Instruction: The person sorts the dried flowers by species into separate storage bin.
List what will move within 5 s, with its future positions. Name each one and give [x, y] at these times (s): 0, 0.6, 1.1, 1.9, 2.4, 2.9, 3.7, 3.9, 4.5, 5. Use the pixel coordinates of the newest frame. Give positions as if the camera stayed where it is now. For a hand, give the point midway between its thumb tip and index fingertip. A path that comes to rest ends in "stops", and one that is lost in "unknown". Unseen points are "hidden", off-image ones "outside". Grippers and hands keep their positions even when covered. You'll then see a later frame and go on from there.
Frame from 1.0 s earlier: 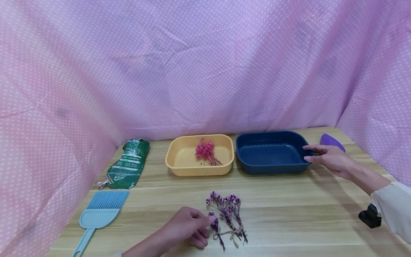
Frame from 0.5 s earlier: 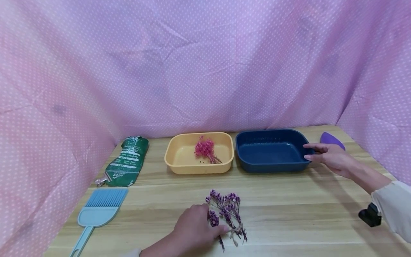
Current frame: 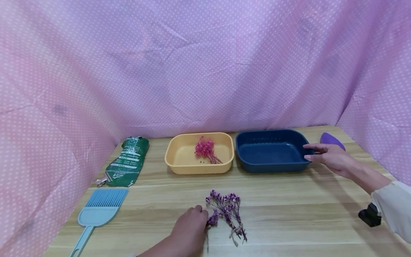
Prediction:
small purple dried flower sprig tied with twine: [211, 224] [210, 204] [219, 183] [233, 162] [243, 153] [246, 148] [252, 152] stops
left hand: [200, 230] [208, 217] [218, 191] [234, 168] [245, 158] [248, 150] [224, 152] [212, 160] [191, 190] [205, 212]

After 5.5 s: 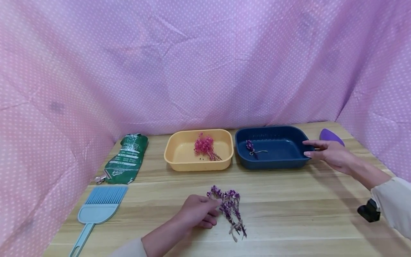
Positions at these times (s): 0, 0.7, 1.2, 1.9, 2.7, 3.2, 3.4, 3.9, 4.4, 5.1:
purple dried flower bunch tied with twine: [223, 205] [223, 201] [220, 199] [223, 186] [231, 166] [236, 154] [236, 146] [242, 142] [247, 141] [249, 145]
left hand: [220, 208] [218, 210] [216, 209] [226, 196] [234, 171] [239, 157] [240, 151] [242, 144] [244, 144] [239, 153]

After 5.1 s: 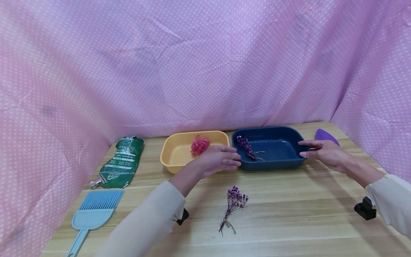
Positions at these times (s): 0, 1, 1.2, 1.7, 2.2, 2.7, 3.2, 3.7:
purple dried flower bunch tied with twine: [232, 205] [232, 205] [232, 205] [233, 205] [227, 202] [235, 172] [240, 147] [244, 141]
left hand: [236, 153] [210, 203] [216, 207] [227, 216] [225, 213] [235, 181] [241, 153] [245, 144]

